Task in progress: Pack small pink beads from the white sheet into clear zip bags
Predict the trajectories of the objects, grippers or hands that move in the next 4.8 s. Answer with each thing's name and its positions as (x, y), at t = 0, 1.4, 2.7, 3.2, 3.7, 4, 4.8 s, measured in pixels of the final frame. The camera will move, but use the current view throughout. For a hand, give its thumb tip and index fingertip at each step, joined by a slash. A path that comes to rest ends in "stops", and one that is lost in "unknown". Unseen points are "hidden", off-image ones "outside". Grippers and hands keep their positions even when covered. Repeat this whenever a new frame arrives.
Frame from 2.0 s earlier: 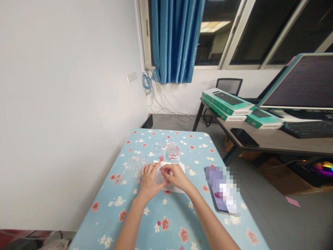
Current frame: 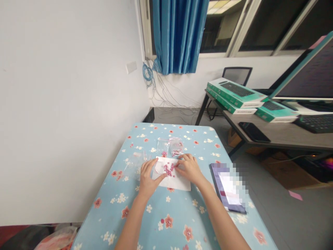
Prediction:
right hand: (176, 168)/(176, 167) (168, 166)/(167, 165) (165, 169)/(164, 169) (164, 169)/(163, 168) (177, 176)/(175, 173) (177, 176)/(175, 176) (164, 170)/(163, 170)

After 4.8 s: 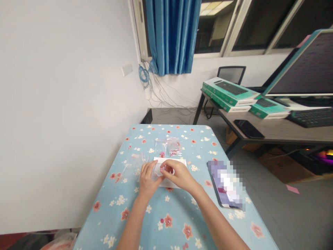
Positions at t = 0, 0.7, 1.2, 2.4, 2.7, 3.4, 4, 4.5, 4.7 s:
right hand: (162, 170)/(162, 170) (176, 165)/(174, 163) (176, 167)/(172, 165) (161, 171)/(160, 171) (166, 166)/(164, 165) (174, 168)/(171, 166) (172, 167)/(173, 166) (169, 164)/(169, 164) (165, 166)/(165, 167)

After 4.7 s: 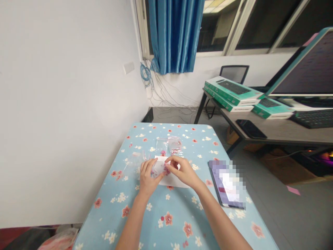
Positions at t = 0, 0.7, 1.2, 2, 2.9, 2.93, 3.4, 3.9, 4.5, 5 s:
right hand: (166, 165)/(166, 165) (174, 165)/(173, 164) (172, 169)/(172, 169) (166, 165)/(165, 166) (170, 172)/(168, 173) (170, 172)/(168, 173) (171, 174)/(168, 176) (169, 172)/(168, 174) (170, 165)/(169, 166) (167, 164)/(166, 164)

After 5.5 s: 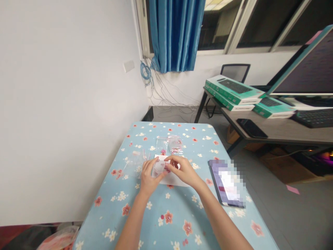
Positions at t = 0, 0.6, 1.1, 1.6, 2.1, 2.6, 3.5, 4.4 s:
clear zip bag: (159, 169) (163, 176) (164, 176) (164, 177) (165, 177) (164, 178) (167, 177) (163, 149)
left hand: (165, 171)/(159, 158) (158, 164)/(165, 161) (161, 166)/(161, 169) (163, 169)/(163, 169) (163, 169)/(164, 170) (163, 170)/(164, 170) (162, 168)/(166, 167) (157, 150)/(157, 149)
right hand: (166, 164)/(165, 163) (168, 166)/(168, 166) (169, 166)/(170, 169) (168, 168)/(169, 169) (167, 169)/(167, 170) (166, 169)/(167, 171) (172, 167)/(173, 168) (168, 144)/(169, 144)

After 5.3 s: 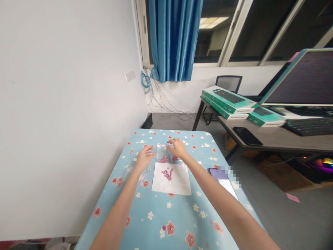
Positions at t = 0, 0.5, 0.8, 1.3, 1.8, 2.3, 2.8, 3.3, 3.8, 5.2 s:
clear zip bag: hidden (141, 167) (142, 168) (143, 165) (160, 172) (159, 174) (156, 174) (157, 174) stops
left hand: (155, 153)/(153, 147) (144, 168)/(142, 156) (146, 167)/(141, 154) (147, 164)/(144, 152) (167, 174)/(162, 157) (167, 179)/(161, 164) (164, 176)/(159, 164) (166, 177)/(159, 164) (168, 178)/(160, 164) (168, 179)/(162, 164)
right hand: (168, 146)/(168, 143) (154, 166)/(153, 163) (149, 164)/(148, 160) (149, 162)/(147, 160) (169, 171)/(165, 172) (170, 171)/(165, 172) (175, 170)/(171, 168) (174, 170)/(172, 169) (169, 168)/(168, 167) (173, 171)/(170, 170)

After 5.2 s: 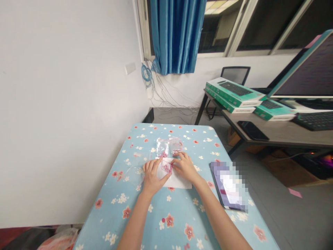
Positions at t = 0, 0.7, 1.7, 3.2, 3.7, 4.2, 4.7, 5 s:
right hand: (174, 166)/(171, 164) (168, 164)/(166, 162) (163, 168)/(162, 169) (170, 158)/(170, 157) (166, 162)/(164, 160) (176, 164)/(172, 161) (174, 166)/(169, 165) (174, 167)/(170, 166)

